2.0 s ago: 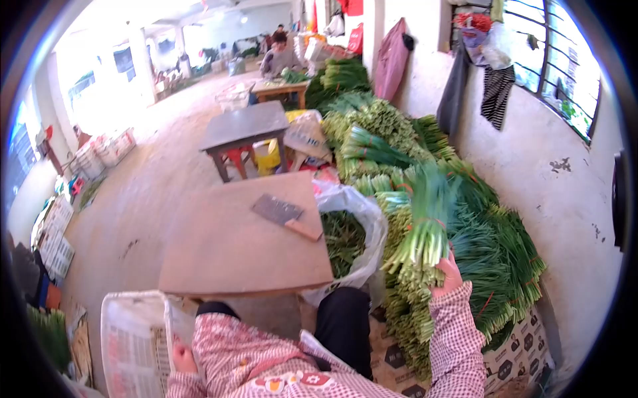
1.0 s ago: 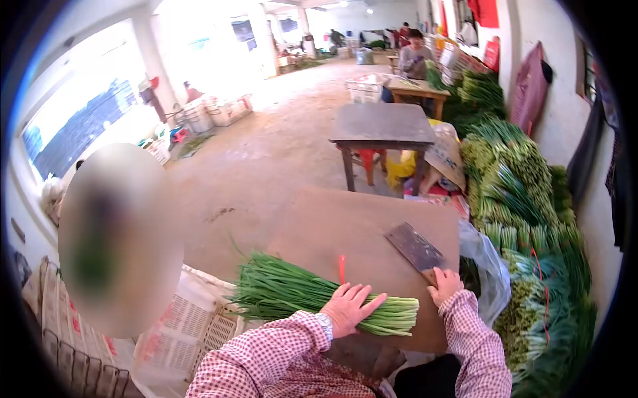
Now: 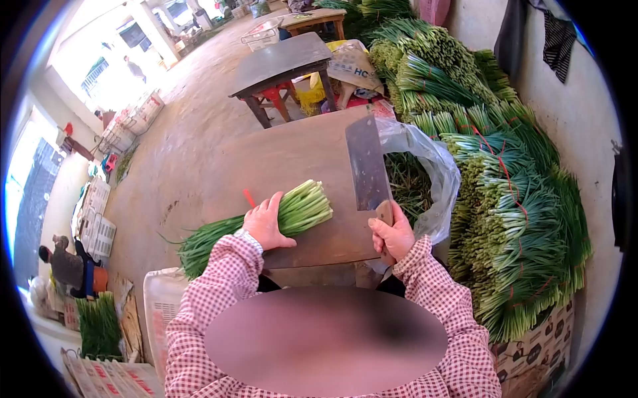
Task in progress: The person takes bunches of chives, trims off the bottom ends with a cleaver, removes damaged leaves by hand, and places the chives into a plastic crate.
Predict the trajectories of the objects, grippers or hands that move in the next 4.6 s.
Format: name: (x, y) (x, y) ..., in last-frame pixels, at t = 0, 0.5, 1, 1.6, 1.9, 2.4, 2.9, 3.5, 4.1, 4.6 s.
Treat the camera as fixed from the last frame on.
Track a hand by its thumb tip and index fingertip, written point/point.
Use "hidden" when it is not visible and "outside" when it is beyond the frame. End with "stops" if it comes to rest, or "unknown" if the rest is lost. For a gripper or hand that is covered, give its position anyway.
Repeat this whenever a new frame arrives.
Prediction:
bunch of chives tied with red string: (249, 227) (258, 231) (262, 230) (245, 240) (245, 239) (249, 236) (258, 240) (242, 236) stops
cleaver with wooden handle: (368, 174) (378, 174) (374, 183) (348, 212) (340, 221) (341, 218) (348, 222) (362, 207) (341, 217) (335, 213)
left hand: (293, 244)/(278, 193) (320, 241)/(302, 190) (321, 240)/(311, 201) (318, 235)/(307, 209) (315, 232)/(308, 210) (318, 232)/(307, 209) (281, 242)/(273, 197) (319, 238)/(304, 207) (316, 234)/(306, 210) (317, 231)/(308, 209)
right hand: (371, 220)/(376, 208) (379, 220)/(383, 212) (381, 222)/(380, 211) (374, 250)/(374, 222) (368, 259)/(367, 238) (367, 258)/(375, 237) (369, 260)/(378, 243) (378, 246)/(389, 232) (365, 255)/(372, 240) (361, 249)/(366, 229)

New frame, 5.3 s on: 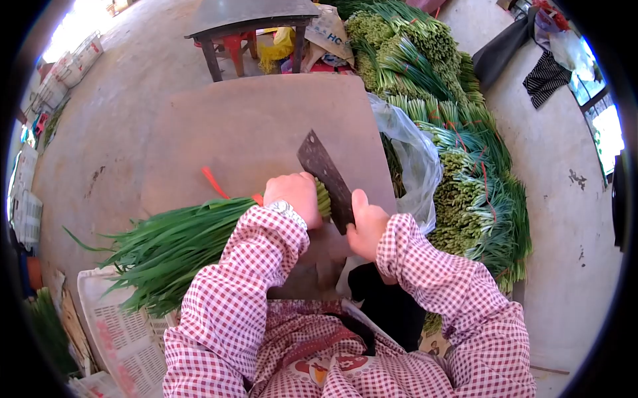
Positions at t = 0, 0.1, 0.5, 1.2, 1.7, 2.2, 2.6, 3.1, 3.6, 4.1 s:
bunch of chives tied with red string: (214, 227) (213, 228) (214, 228) (200, 235) (225, 260) (221, 256) (209, 298) (256, 298) (254, 255) (297, 242)
cleaver with wooden handle: (327, 181) (326, 180) (319, 169) (375, 166) (323, 165) (335, 173) stops
left hand: (312, 218)/(298, 190) (315, 220)/(298, 188) (315, 221)/(299, 189) (296, 231)/(285, 188) (308, 301)/(324, 265) (283, 343)/(266, 330) (203, 316)/(241, 292) (207, 303)/(262, 272) (313, 338)/(309, 290) (309, 305)/(298, 275)
right hand: (351, 227)/(358, 207) (353, 224)/(359, 204) (346, 213)/(349, 196) (389, 198)/(393, 184) (335, 193)/(348, 171) (288, 296)/(268, 268) (305, 358)/(275, 309) (382, 320)/(375, 314) (325, 336)/(306, 252) (325, 277)/(323, 249)

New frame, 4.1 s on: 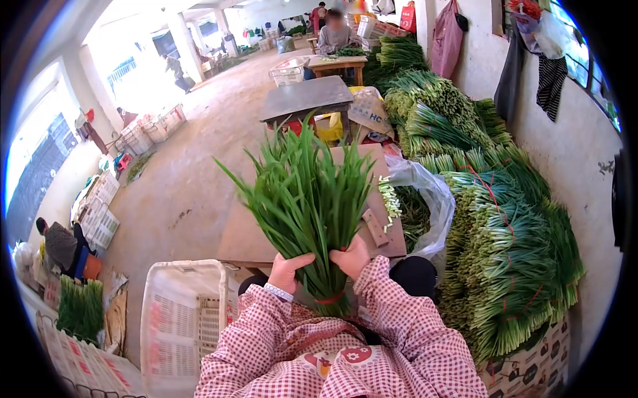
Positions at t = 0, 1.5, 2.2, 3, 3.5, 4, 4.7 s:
bunch of chives tied with red string: (309, 219) (318, 228) (328, 227) (271, 270) (266, 287) (266, 288) (275, 287)
left hand: (311, 257)/(309, 240) (309, 242)/(314, 234) (322, 251)/(327, 243) (252, 287)/(247, 276) (250, 304)/(249, 293) (252, 306)/(251, 296) (264, 306)/(261, 296)
right hand: (329, 250)/(327, 230) (353, 187)/(351, 188) (345, 171)/(341, 166) (379, 230)/(381, 237) (362, 262)/(366, 261) (364, 242)/(363, 251) (359, 246)/(353, 239)

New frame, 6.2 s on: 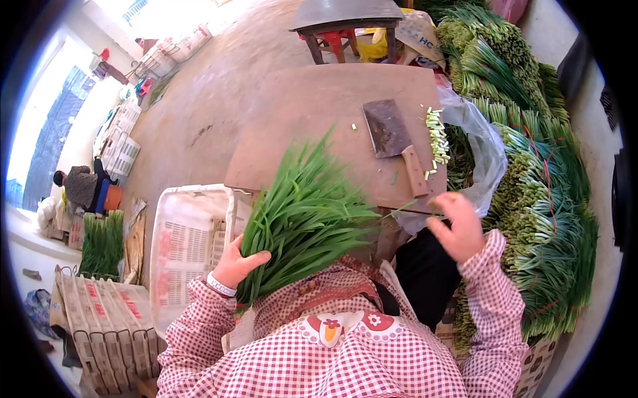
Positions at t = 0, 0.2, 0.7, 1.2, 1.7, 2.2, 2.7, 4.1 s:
bunch of chives tied with red string: (294, 227) (287, 226) (293, 228) (300, 252) (310, 266) (299, 266) (299, 265) (153, 227)
left hand: (267, 254)/(267, 235) (260, 247)/(263, 237) (276, 246)/(280, 240) (301, 305)/(286, 265) (291, 313)/(259, 257) (288, 311)/(254, 257) (284, 314)/(257, 263) (168, 272)/(143, 253)
right hand: (434, 217)/(435, 204) (358, 257)/(352, 251) (311, 232)/(317, 225) (389, 214)/(387, 218) (419, 195)/(415, 195) (330, 233)/(333, 221) (419, 195)/(421, 193) (326, 160)/(318, 145)

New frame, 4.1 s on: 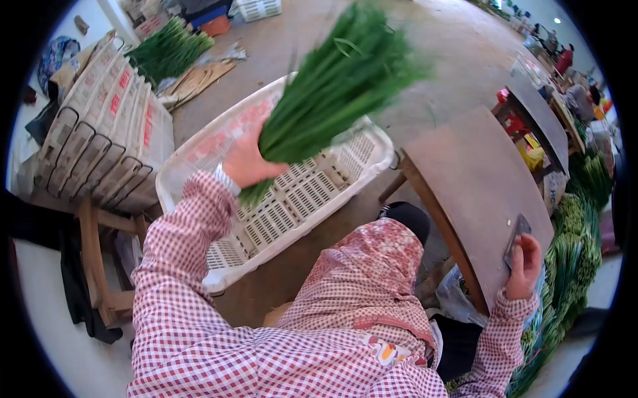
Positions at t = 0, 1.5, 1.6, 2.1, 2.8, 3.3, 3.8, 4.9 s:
bunch of chives tied with red string: (319, 104) (316, 170) stops
cleaver with wooden handle: (517, 239) (517, 239) (517, 239) (517, 239) (517, 239) (517, 239) (505, 247) (471, 289)
white plastic crate: (279, 189) (304, 155) (308, 155) (329, 142) (350, 179) stops
left hand: (284, 165)/(272, 113) (340, 191)/(341, 179) (341, 191)/(342, 180) (339, 196)/(342, 177) (454, 262)/(465, 261) (458, 274)/(447, 286) (451, 266)/(455, 239) (466, 288)/(465, 287)
right hand: (517, 250)/(523, 237) (490, 339)/(488, 346) (490, 338)/(488, 345) (489, 355)/(486, 354) (514, 328)/(514, 319) (513, 278)/(509, 276) (468, 264)/(475, 263) (453, 324)/(459, 311)

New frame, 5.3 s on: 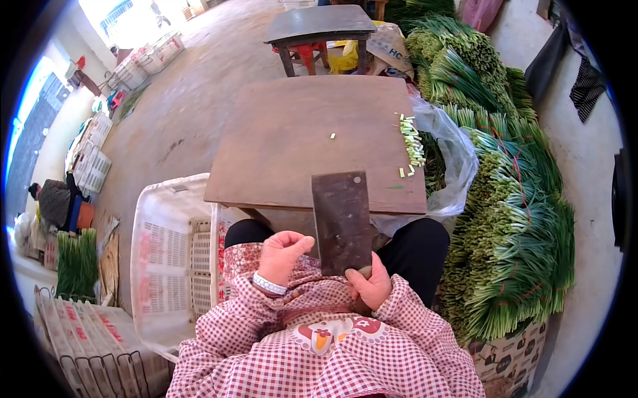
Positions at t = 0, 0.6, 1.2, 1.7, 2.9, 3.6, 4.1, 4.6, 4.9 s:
cleaver with wooden handle: (342, 227) (332, 231) (337, 230) (339, 232) (327, 241) (291, 253) (247, 260) (220, 283) (222, 293)
left hand: (311, 242)/(310, 242) (306, 232)/(306, 230) (313, 243)/(313, 241) (316, 249)/(319, 243) (300, 266)/(306, 260) (265, 281)/(268, 276) (244, 294)/(245, 294) (224, 321)/(227, 322) (233, 341)/(233, 338)
right hand: (349, 273)/(350, 253) (344, 276)/(344, 257) (347, 274)/(347, 254) (351, 272)/(349, 256) (339, 288)/(340, 268) (315, 299)/(313, 279) (281, 296)/(274, 277) (259, 311)/(248, 296) (265, 321)/(253, 305)

